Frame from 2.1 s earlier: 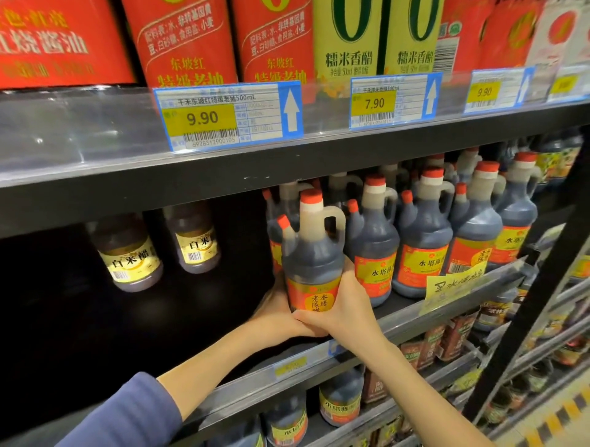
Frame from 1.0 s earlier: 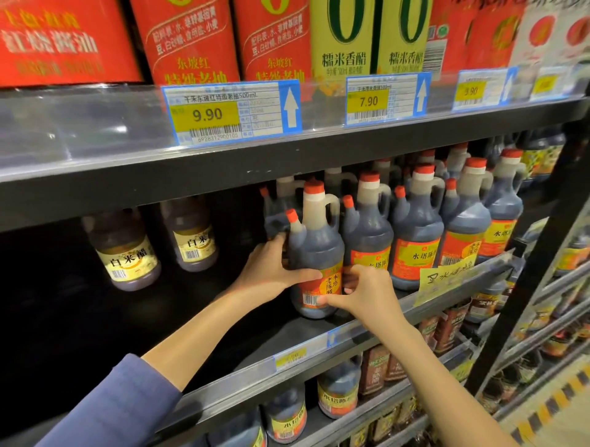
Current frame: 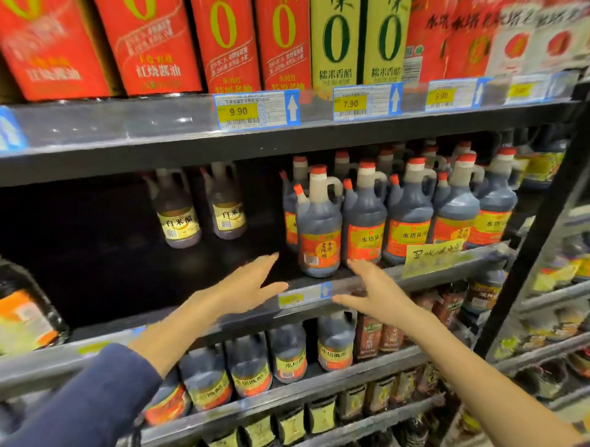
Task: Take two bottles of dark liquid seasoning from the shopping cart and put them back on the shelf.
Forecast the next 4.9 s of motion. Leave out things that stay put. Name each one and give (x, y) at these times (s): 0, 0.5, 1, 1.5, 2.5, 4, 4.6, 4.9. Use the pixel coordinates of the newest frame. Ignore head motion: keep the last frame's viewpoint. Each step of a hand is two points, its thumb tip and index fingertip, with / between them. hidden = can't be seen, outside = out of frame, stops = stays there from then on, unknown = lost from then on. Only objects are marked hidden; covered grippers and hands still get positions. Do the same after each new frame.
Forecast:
left hand: (286, 284)/(277, 249) outside/(218, 445) unknown
right hand: (331, 297)/(346, 257) outside/(335, 402) outside unknown

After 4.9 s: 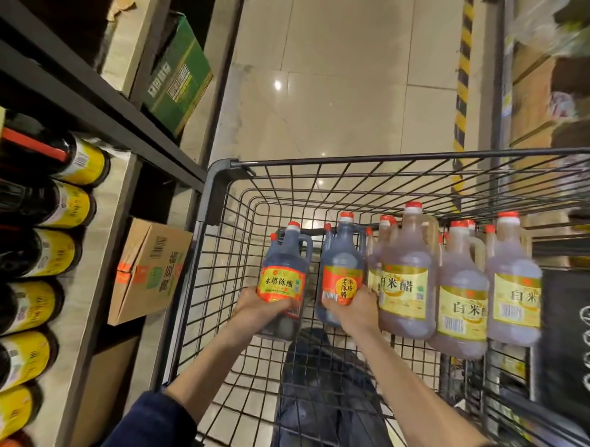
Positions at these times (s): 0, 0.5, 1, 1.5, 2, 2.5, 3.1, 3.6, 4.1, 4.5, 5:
dark vinegar jug with yellow and orange label: (283, 282) (278, 279) (281, 291) (356, 391) hidden hidden hidden hidden hidden hidden hidden
dark vinegar jug with orange label: (341, 273) (332, 272) (330, 276) (415, 270) outside hidden hidden hidden hidden hidden hidden
left hand: (299, 306)/(282, 293) (291, 304)/(280, 295) (306, 320)/(282, 301) outside/(335, 350) unknown
right hand: (317, 301)/(348, 290) (303, 301)/(319, 286) (305, 326)/(325, 295) outside/(418, 321) unknown

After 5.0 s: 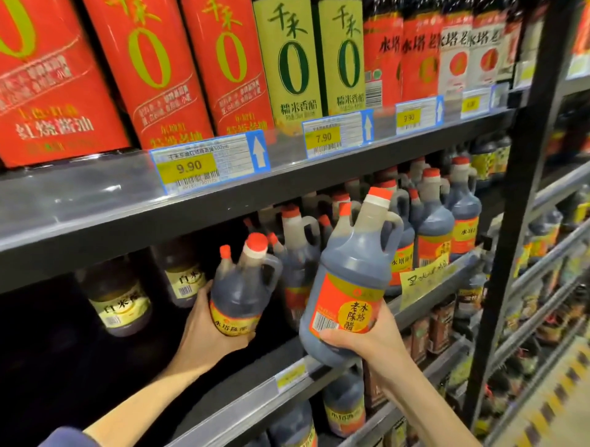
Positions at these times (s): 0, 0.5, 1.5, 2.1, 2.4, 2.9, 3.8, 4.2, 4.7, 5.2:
dark vinegar jug with yellow and orange label: (241, 293) (221, 285) (232, 277) (231, 277) (213, 276) stops
dark vinegar jug with orange label: (349, 284) (333, 285) (331, 285) (342, 282) (334, 284) (287, 296) (250, 299) (247, 303) (251, 300) (251, 297)
left hand: (257, 339)/(227, 282) (255, 311)/(215, 285) (255, 322)/(227, 290) (258, 320)/(236, 284) (294, 331)/(258, 285) (301, 346)/(274, 285) (266, 335)/(239, 282) (264, 356)/(242, 305) (263, 350)/(238, 314) (270, 350)/(238, 306)
right hand: (321, 345)/(338, 295) (305, 345)/(325, 293) (307, 348)/(325, 295) (316, 337)/(330, 298) (307, 339)/(322, 298) (258, 371)/(290, 293) (241, 357)/(272, 309) (246, 357)/(270, 318) (258, 336)/(279, 325) (257, 339)/(284, 331)

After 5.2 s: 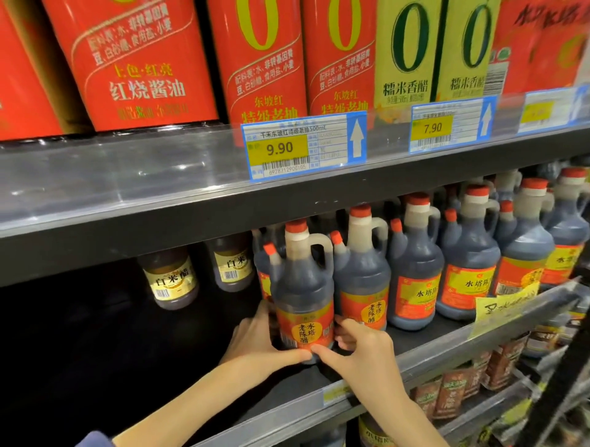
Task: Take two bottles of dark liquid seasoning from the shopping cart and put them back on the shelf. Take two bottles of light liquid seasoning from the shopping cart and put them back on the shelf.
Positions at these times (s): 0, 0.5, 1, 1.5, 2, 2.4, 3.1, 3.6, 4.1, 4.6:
dark vinegar jug with orange label: (303, 297) (304, 296) (304, 298) (315, 311) stops
left hand: (318, 357)/(285, 301) (314, 355)/(292, 301) (321, 352)/(287, 301) (283, 419)/(245, 353) unknown
right hand: (306, 343)/(332, 337) (317, 340)/(331, 329) (316, 340)/(330, 319) (331, 406)/(317, 347) outside unknown

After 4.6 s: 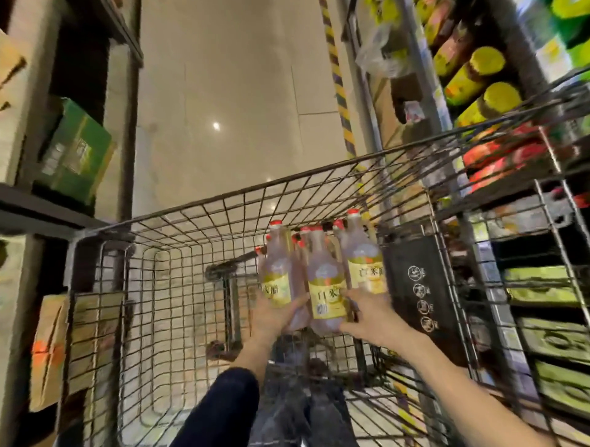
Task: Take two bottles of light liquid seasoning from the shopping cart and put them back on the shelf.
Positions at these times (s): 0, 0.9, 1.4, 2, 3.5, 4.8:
light rice vinegar jug with yellow label: (281, 281) (253, 310) (242, 314) (258, 317) hidden hidden
light rice vinegar jug with yellow label: (325, 286) (321, 288) (306, 290) (330, 295) hidden hidden
left hand: (311, 297)/(276, 300) (269, 327)/(256, 313) (262, 334)/(250, 324) (287, 363)/(263, 337) unknown
right hand: (335, 321)/(337, 287) (302, 306)/(338, 287) (283, 313)/(314, 292) (313, 338)/(346, 298) unknown

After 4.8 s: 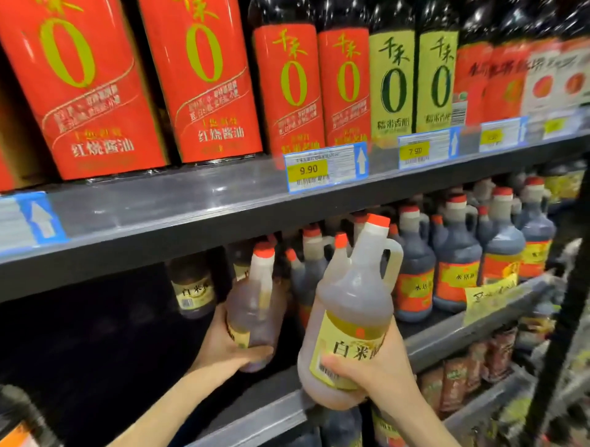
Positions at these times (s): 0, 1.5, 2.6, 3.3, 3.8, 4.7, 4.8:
light rice vinegar jug with yellow label: (255, 309) (251, 290) (250, 284) (247, 283) (247, 283) hidden hidden
light rice vinegar jug with yellow label: (350, 318) (337, 309) (339, 307) (347, 308) (318, 320) (261, 311) (261, 313)
left hand: (275, 358)/(245, 303) (268, 317)/(244, 290) (278, 318)/(237, 292) (304, 349)/(277, 301) (326, 374)/(298, 289) (280, 345)/(255, 303) (273, 354)/(254, 304)
right hand: (321, 374)/(350, 305) (311, 360)/(336, 306) (311, 358)/(340, 301) (314, 362)/(347, 299) (279, 388)/(304, 330) (246, 358)/(277, 314) (246, 363)/(280, 314)

